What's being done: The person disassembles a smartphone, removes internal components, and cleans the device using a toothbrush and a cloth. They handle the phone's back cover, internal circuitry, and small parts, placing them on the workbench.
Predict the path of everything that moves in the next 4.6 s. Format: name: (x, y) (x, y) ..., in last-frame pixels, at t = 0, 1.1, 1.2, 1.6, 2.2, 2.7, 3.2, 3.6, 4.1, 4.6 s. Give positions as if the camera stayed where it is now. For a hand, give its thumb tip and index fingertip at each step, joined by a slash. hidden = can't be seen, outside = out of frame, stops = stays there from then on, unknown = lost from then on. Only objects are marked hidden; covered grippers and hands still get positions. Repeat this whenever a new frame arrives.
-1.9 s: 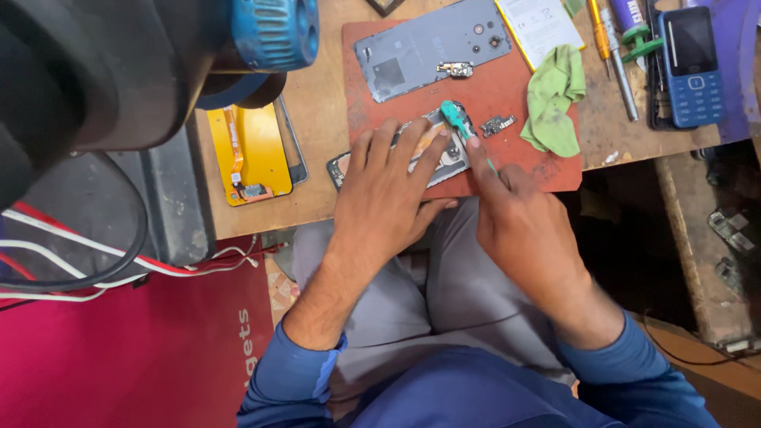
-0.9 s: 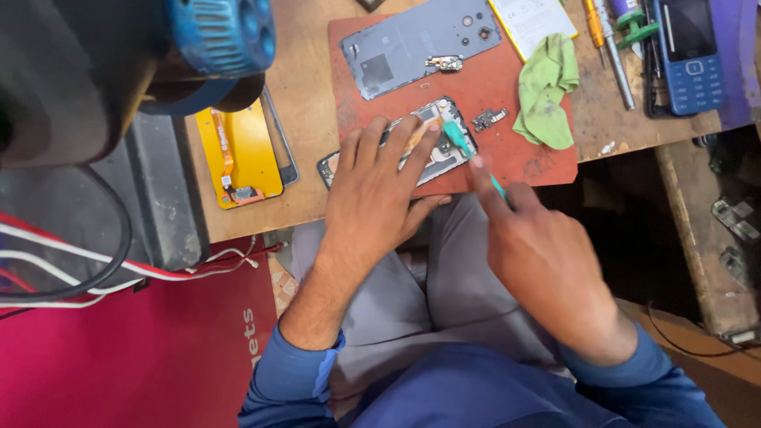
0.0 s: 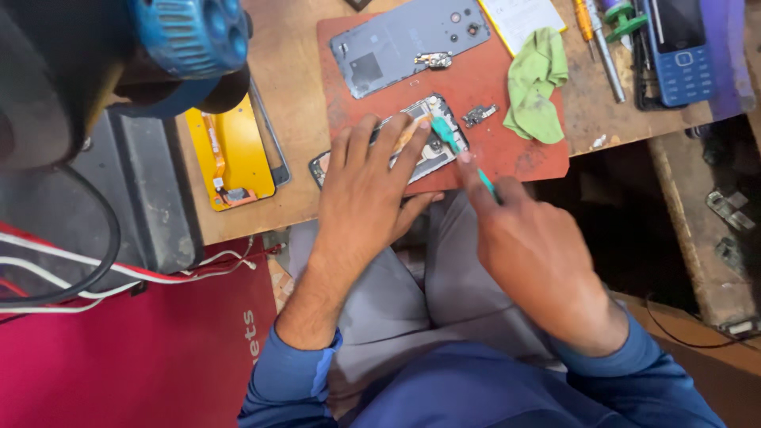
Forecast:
opened smartphone chassis: (389, 147) (390, 149) (390, 147) (386, 152) (433, 206) (433, 222) (429, 229) (431, 232) (433, 241) (443, 241)
teal toothbrush: (483, 178) (607, 22) (578, 44) stops
small black circuit board: (479, 115) (479, 115) (479, 115) (480, 110) (471, 138) (447, 160) (439, 169) (441, 174) (439, 190) (453, 198)
left hand: (435, 199)/(422, 121) (439, 197)/(424, 123) (432, 182)/(423, 121) (419, 180)/(371, 95) (439, 181)/(426, 147) (440, 191)/(438, 147) (414, 177)/(433, 156) (421, 189)/(440, 162) (427, 194)/(431, 202) (431, 207)/(442, 201)
right hand: (487, 212)/(461, 144) (601, 113)/(611, 52) (573, 92)/(582, 51) (493, 113)/(497, 94) (481, 148)/(496, 132) (458, 167)/(471, 149) (452, 181)/(460, 161) (459, 180)/(462, 165) (457, 201)/(455, 177) (469, 202)/(476, 181)

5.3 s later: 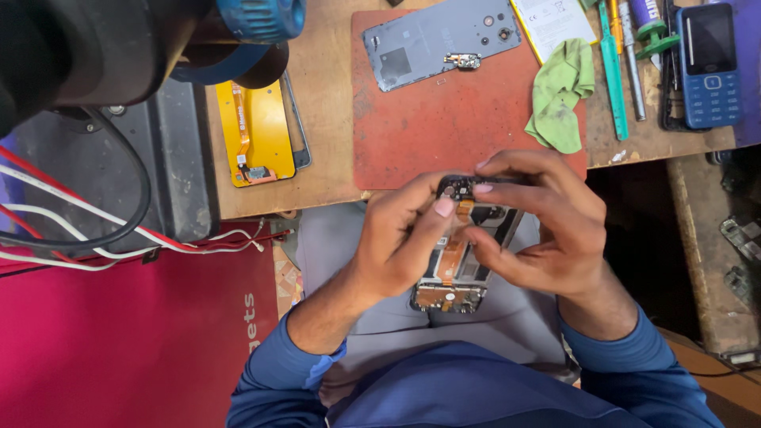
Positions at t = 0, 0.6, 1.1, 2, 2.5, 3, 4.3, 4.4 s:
opened smartphone chassis: (465, 245) (470, 244) (461, 251) (451, 256) (453, 258) (456, 262) (475, 260) (476, 258)
small black circuit board: (466, 189) (478, 187) (476, 196) (471, 200) (472, 207) (470, 210) (485, 227) (484, 227)
left hand: (443, 202)/(466, 188) (445, 212)/(476, 177) (454, 211)/(476, 172) (447, 204)/(472, 192) (457, 217)/(468, 210) (456, 222)/(466, 213) (472, 238)/(468, 222) (474, 240)/(469, 220)
right hand: (466, 225)/(485, 183) (486, 196)/(503, 186) (485, 190)/(505, 187) (478, 211)/(493, 203) (484, 223)/(489, 211) (486, 228)/(493, 210) (500, 231)/(503, 201) (499, 230)/(504, 200)

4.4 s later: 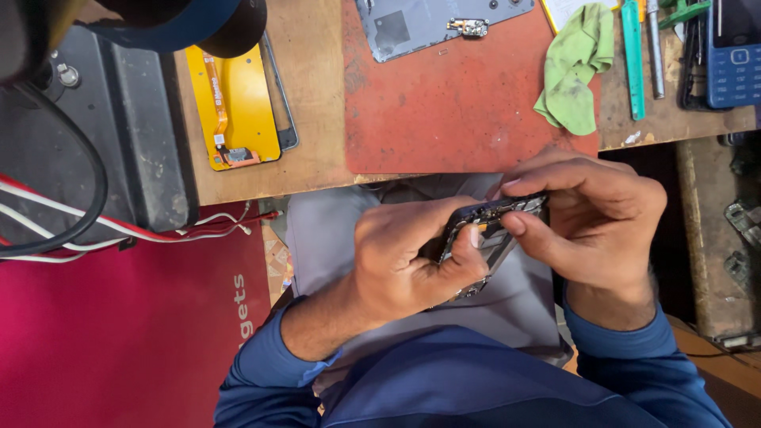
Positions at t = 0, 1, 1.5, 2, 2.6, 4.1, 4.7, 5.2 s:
opened smartphone chassis: (480, 247) (477, 245) (473, 254) (480, 247) (479, 243) (490, 231) (514, 244) (498, 239)
small black circuit board: (491, 213) (482, 213) (475, 207) (486, 213) (483, 216) hidden hidden hidden
left hand: (479, 228)/(474, 205) (478, 227)/(472, 200) (480, 221)/(472, 198) (479, 232)/(474, 204) (480, 233)/(473, 203) (484, 241)/(474, 206) (492, 259)/(494, 225) (487, 253)/(484, 218)
right hand: (507, 215)/(514, 182) (498, 217)/(504, 203) (491, 211)/(500, 201) (504, 219)/(526, 188) (499, 217)/(507, 207) (496, 229)/(515, 222) (512, 253)/(528, 228) (503, 242)/(517, 235)

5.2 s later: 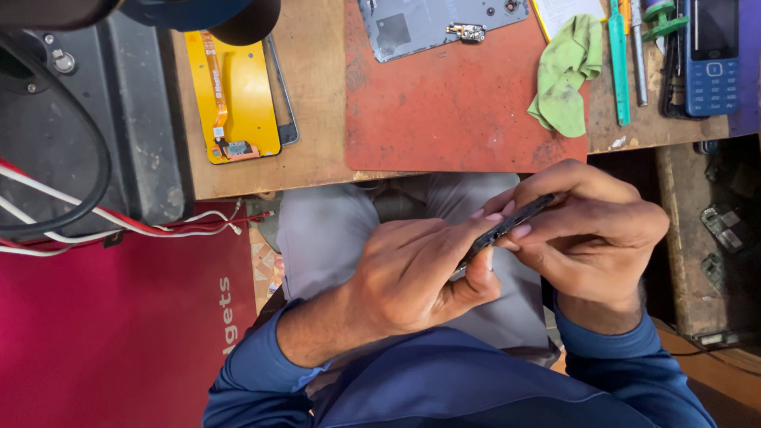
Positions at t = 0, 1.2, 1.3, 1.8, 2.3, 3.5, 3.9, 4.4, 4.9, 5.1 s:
opened smartphone chassis: (499, 232) (513, 236) (513, 236) (516, 237) (517, 237) (500, 235) (498, 233) (479, 210) (448, 130) (453, 125)
left hand: (489, 245)/(488, 210) (487, 248)/(494, 217) (488, 246)/(495, 218) (486, 247)/(494, 216) (478, 244)/(494, 216) (480, 244)/(493, 202) (480, 243)/(491, 203) (459, 193)/(453, 154) (382, 117)/(368, 66) (385, 115)/(369, 69)
right hand: (503, 235)/(517, 228) (513, 244)/(529, 213) (515, 250)/(524, 227) (509, 250)/(525, 234) (508, 251)/(525, 235) (499, 237)/(515, 204) (497, 234)/(514, 204) (504, 166)/(519, 139) (531, 98)/(527, 74) (534, 92)/(530, 68)

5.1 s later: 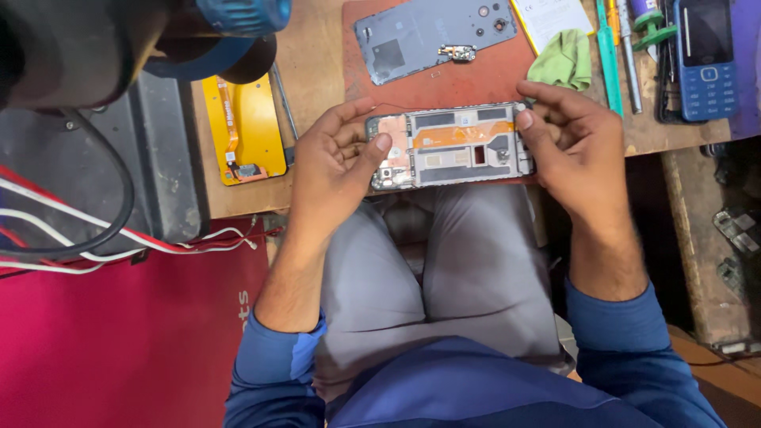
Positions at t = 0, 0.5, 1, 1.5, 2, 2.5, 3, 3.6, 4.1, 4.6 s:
opened smartphone chassis: (451, 147) (441, 147) (441, 143) (438, 148) (431, 163) (407, 175) (431, 224) (446, 249) (443, 241) (441, 250)
small black circuit board: (524, 124) (510, 139) (512, 135) (511, 153) (512, 185) (479, 226) (472, 291) (476, 314) (465, 300) (455, 312)
light green cloth: (561, 65) (563, 80) (556, 113) (569, 89) (563, 108) stops
left hand: (387, 141)/(372, 101) (383, 141)/(363, 93) (390, 139)/(369, 92) (383, 134)/(370, 87) (371, 131)/(358, 88) (369, 132)/(358, 96) (422, 177)/(423, 167) (454, 212)/(456, 193) (474, 231)/(438, 157) (474, 238)/(451, 179)
right hand: (524, 115)/(519, 93) (562, 93)/(585, 71) (551, 109)/(568, 98) (573, 103)/(574, 77) (536, 163)/(513, 144) (492, 199)/(486, 186) (480, 214)/(480, 211) (495, 220)/(493, 173) (492, 205)/(484, 181) (485, 205)/(496, 191)

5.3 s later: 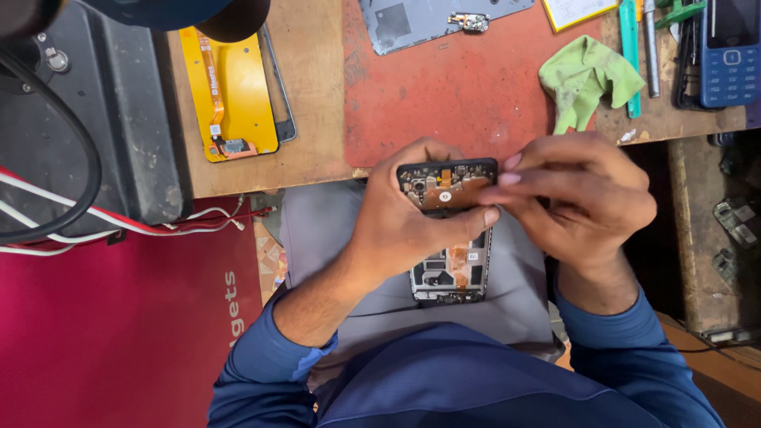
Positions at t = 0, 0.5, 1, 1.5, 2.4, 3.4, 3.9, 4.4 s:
opened smartphone chassis: (449, 233) (451, 236) (453, 243) (452, 243) (452, 243) (466, 227) (476, 238) (464, 230)
small black circuit board: (465, 296) (470, 292) (461, 305) (459, 306) (448, 296) hidden hidden hidden
left hand: (492, 217)/(470, 181) (492, 218)/(470, 197) (499, 232)/(484, 208) (499, 228)/(484, 208) (498, 223)/(465, 227) (494, 219)/(453, 226) (501, 233)/(470, 228) (497, 228)/(453, 235)
right hand: (495, 185)/(514, 168) (507, 195)/(504, 185) (509, 197)/(513, 191) (508, 190)/(513, 188) (505, 191)/(506, 189) (507, 210)/(511, 178) (505, 210)/(509, 193) (512, 207)/(528, 185)

